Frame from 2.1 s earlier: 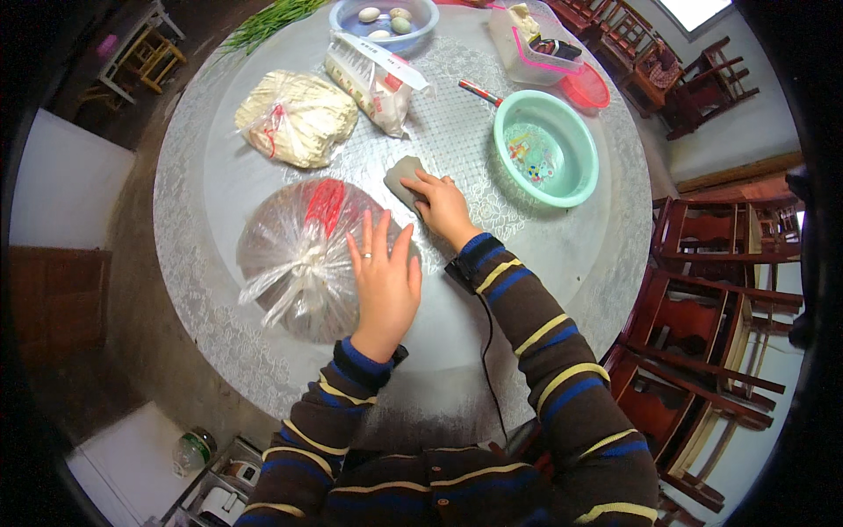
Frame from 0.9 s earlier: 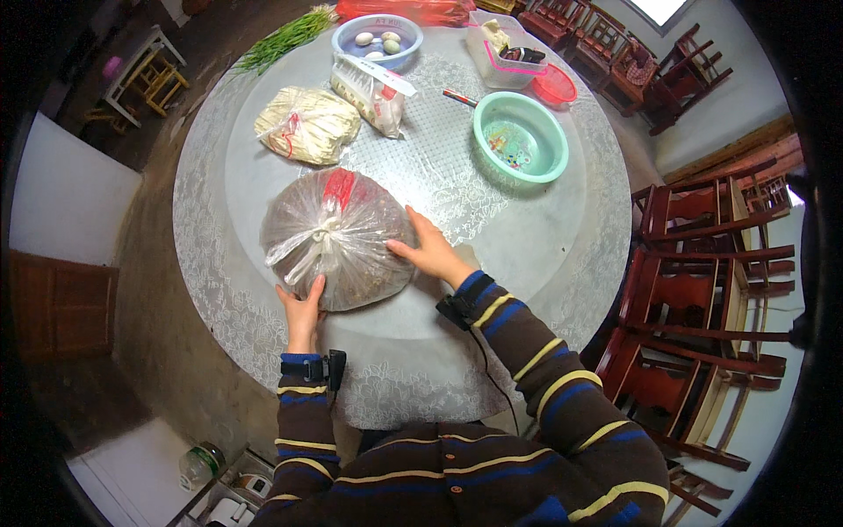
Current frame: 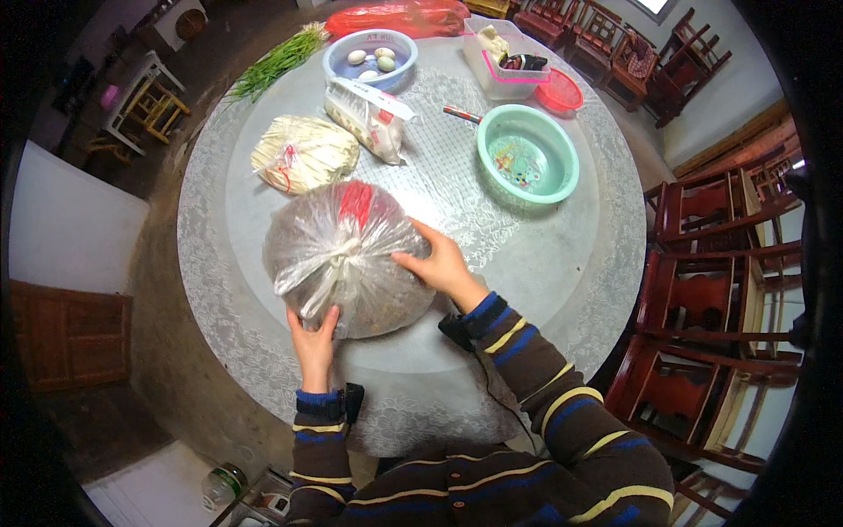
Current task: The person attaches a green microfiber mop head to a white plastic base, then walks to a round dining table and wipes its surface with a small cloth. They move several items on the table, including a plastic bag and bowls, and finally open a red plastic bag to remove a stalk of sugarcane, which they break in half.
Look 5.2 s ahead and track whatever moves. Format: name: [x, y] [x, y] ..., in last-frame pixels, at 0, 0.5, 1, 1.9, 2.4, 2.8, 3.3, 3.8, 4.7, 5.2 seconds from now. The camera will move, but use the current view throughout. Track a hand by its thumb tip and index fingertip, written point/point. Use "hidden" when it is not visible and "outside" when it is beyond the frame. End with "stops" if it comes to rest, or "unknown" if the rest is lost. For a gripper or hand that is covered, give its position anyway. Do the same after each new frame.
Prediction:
folded grey cloth: hidden [477, 304] [477, 304] [466, 299] [386, 268] [326, 247] [321, 295] [399, 303] [548, 231] [569, 232]
large knotted clear bag with brown contents: [349, 260] [425, 196] [423, 180] stops
left hand: [335, 309]/[300, 295] [403, 230]/[367, 210] [400, 206]/[362, 180] [370, 348]/[322, 321] [376, 354]/[330, 327] [379, 355]/[333, 327] [378, 354]/[329, 329] [401, 347]/[359, 321] [488, 357]/[475, 316] [487, 355]/[477, 315]
right hand: [395, 256]/[409, 220] [470, 198]/[488, 174] [469, 190]/[492, 169] [464, 314]/[471, 286] [390, 285]/[390, 256] [341, 263]/[328, 240] [343, 310]/[325, 293] [416, 319]/[398, 300] [542, 248]/[541, 225] [560, 248]/[565, 227]

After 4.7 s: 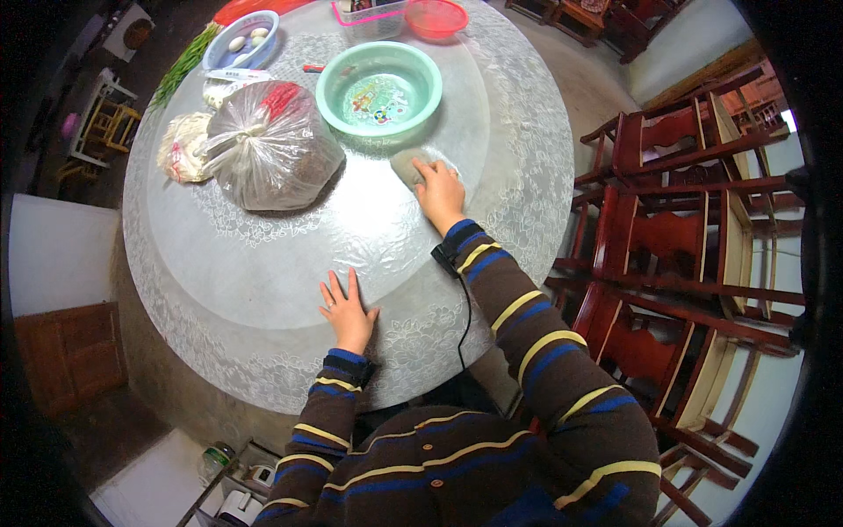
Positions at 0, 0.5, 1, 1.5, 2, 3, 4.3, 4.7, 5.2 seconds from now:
folded grey cloth: [415, 167] [448, 166] [411, 256] [408, 335] [446, 313] [526, 215] [522, 78] [504, 47] [511, 53]
left hand: [376, 312]/[350, 269] [373, 309]/[351, 268] [373, 336]/[343, 298] [392, 363]/[370, 327] [422, 339]/[400, 303] [518, 257]/[488, 220] [522, 189]/[506, 191] [514, 180]/[499, 188] [417, 155]/[396, 191]
right hand: [421, 188]/[415, 163] [448, 186]/[451, 161] [418, 273]/[412, 248] [420, 338]/[409, 323] [450, 309]/[436, 295] [522, 229]/[508, 213] [519, 105]/[503, 91] [500, 76]/[485, 62] [450, 34]/[456, 24]

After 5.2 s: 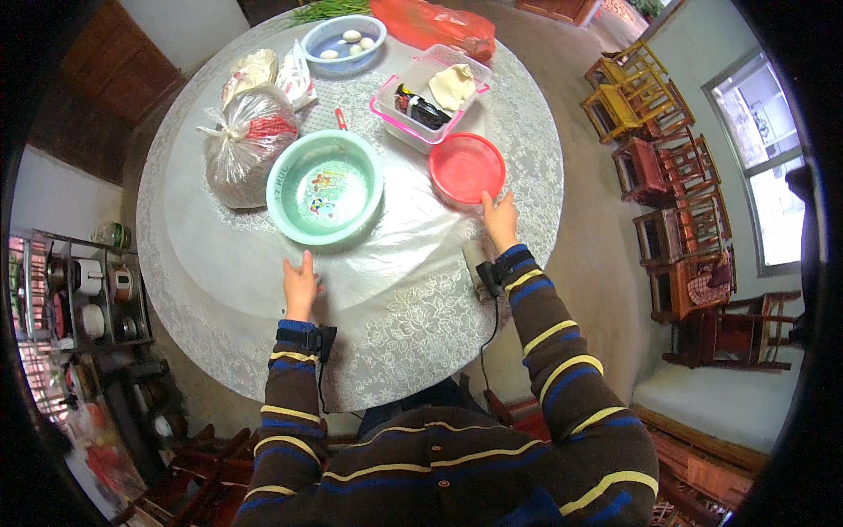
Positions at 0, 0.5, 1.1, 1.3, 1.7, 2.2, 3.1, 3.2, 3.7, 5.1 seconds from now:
folded grey cloth: [476, 265] [476, 265] [476, 265] [476, 265] [476, 265] [476, 265] [480, 262] [481, 260] [462, 209] [332, 124]
mint green plastic basin: [325, 188] [325, 188] [328, 219] [323, 223] [305, 232] [306, 231] [308, 224] [308, 224] [308, 224] [271, 239]
small red plastic basket: [466, 170] [449, 186] [333, 218] [337, 215] [316, 231] [316, 229] [314, 221] [313, 221] [313, 221] [277, 238]
red marker pen: [341, 120] [341, 120] [341, 120] [341, 120] [347, 128] [334, 155] [319, 221] [320, 221] [320, 221] [281, 236]
left hand: [311, 254]/[287, 257] [312, 238]/[300, 230] [309, 266]/[295, 254] [299, 273]/[286, 262] [279, 280]/[269, 271] [282, 278]/[272, 270] [312, 281]/[301, 287] [333, 279]/[319, 285] [341, 273]/[314, 289] [295, 291]/[287, 291]
right hand: [481, 196]/[508, 192] [477, 209]/[490, 191] [367, 212]/[370, 191] [364, 178]/[369, 167] [354, 150]/[369, 145] [355, 182]/[368, 184] [476, 292]/[482, 260] [478, 290]/[480, 257] [461, 235]/[463, 203] [352, 137]/[341, 125]

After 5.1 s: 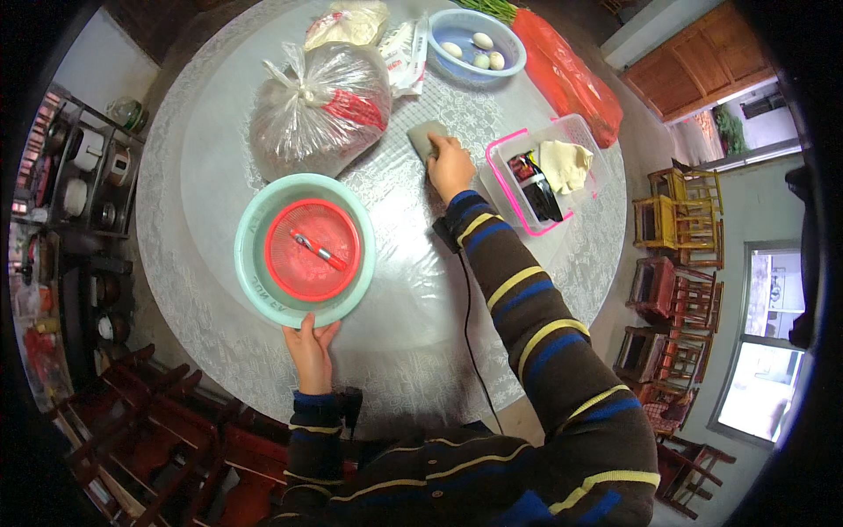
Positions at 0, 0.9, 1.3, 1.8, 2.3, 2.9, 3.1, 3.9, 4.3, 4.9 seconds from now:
folded grey cloth: [428, 140] [373, 205] [429, 265] [533, 254] [557, 230] [549, 232] [549, 232] [553, 229] [538, 207] [534, 110]
clear plastic box with pink handles: [543, 174] [543, 174] [543, 174] [543, 174] [542, 170] [510, 151] [469, 137] [446, 134] stops
left hand: [308, 313]/[297, 302] [320, 308]/[305, 296] [332, 301]/[316, 297] [460, 277]/[446, 265] [507, 210]/[474, 199] [474, 209]/[452, 189] [440, 200]/[424, 185] [451, 238]/[433, 229] [498, 259]/[486, 215] [505, 269]/[492, 211]
right hand: [436, 157]/[431, 137] [389, 231]/[372, 210] [445, 278]/[427, 259] [524, 263]/[518, 241] [541, 239]/[551, 212] [546, 163]/[562, 144] [512, 143]/[530, 115] [542, 240]/[545, 215] [523, 230]/[521, 202] [523, 130]/[521, 109]

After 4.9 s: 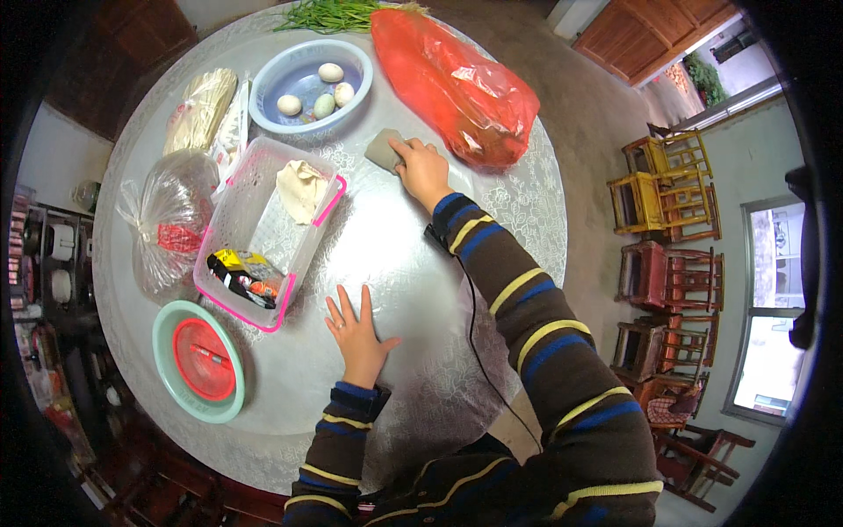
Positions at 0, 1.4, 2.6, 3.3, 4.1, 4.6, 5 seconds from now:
folded grey cloth: [386, 150] [429, 333] [515, 275] [530, 285] stops
red plastic bag: [454, 90] [454, 90] [454, 90] [456, 85] [453, 88] [428, 88] [420, 94]
left hand: [397, 343]/[364, 287] [393, 329]/[362, 278] [517, 337]/[491, 313] [530, 236]/[496, 220] [481, 155]/[452, 140] [467, 100]/[437, 83] [457, 100]/[434, 91]
right hand: [400, 167]/[392, 142] [440, 345]/[434, 319] [503, 290]/[502, 257] [492, 108]/[492, 85] [501, 107]/[482, 97] [412, 62]/[405, 52] [395, 74]/[387, 55]

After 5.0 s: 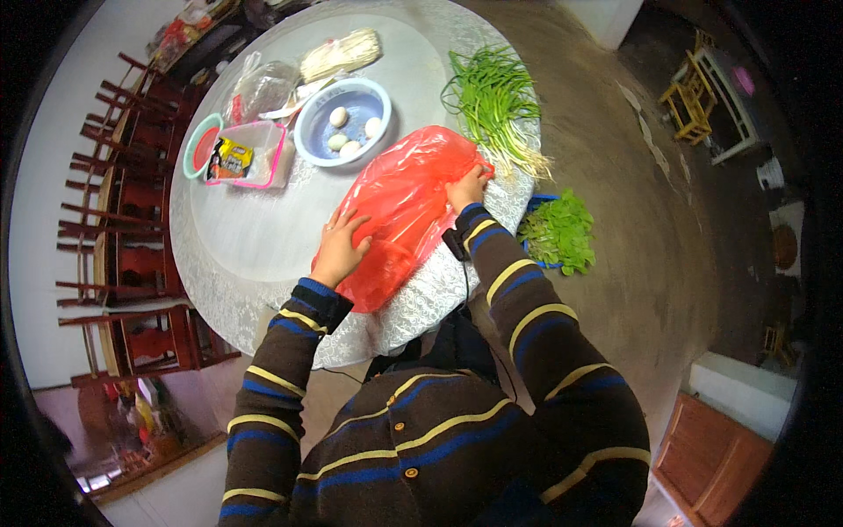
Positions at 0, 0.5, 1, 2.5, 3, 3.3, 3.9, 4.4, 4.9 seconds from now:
red plastic bag: [402, 211] [398, 251] [366, 257] [379, 264] [363, 285] [356, 286] [335, 230] [325, 242] [318, 299]
long green stalk with leafy top: hidden hidden [381, 257] [328, 258] [328, 251] [329, 272] [415, 199] [508, 161] [436, 223]
left hand: [367, 240]/[367, 217] [387, 267]/[399, 239] [333, 232]/[324, 196] [339, 263]/[314, 214] [343, 260]/[320, 226] [310, 253]/[311, 238] [280, 271]/[283, 273] [236, 276]/[226, 274] [309, 263]/[285, 227]
right hand: [445, 183]/[476, 167] [437, 177]/[437, 157] [402, 207]/[402, 168] [442, 146]/[443, 122] [307, 260]/[314, 213] [322, 267]/[318, 211] [550, 196]/[560, 167] [654, 231]/[653, 215] [607, 295]/[631, 225]

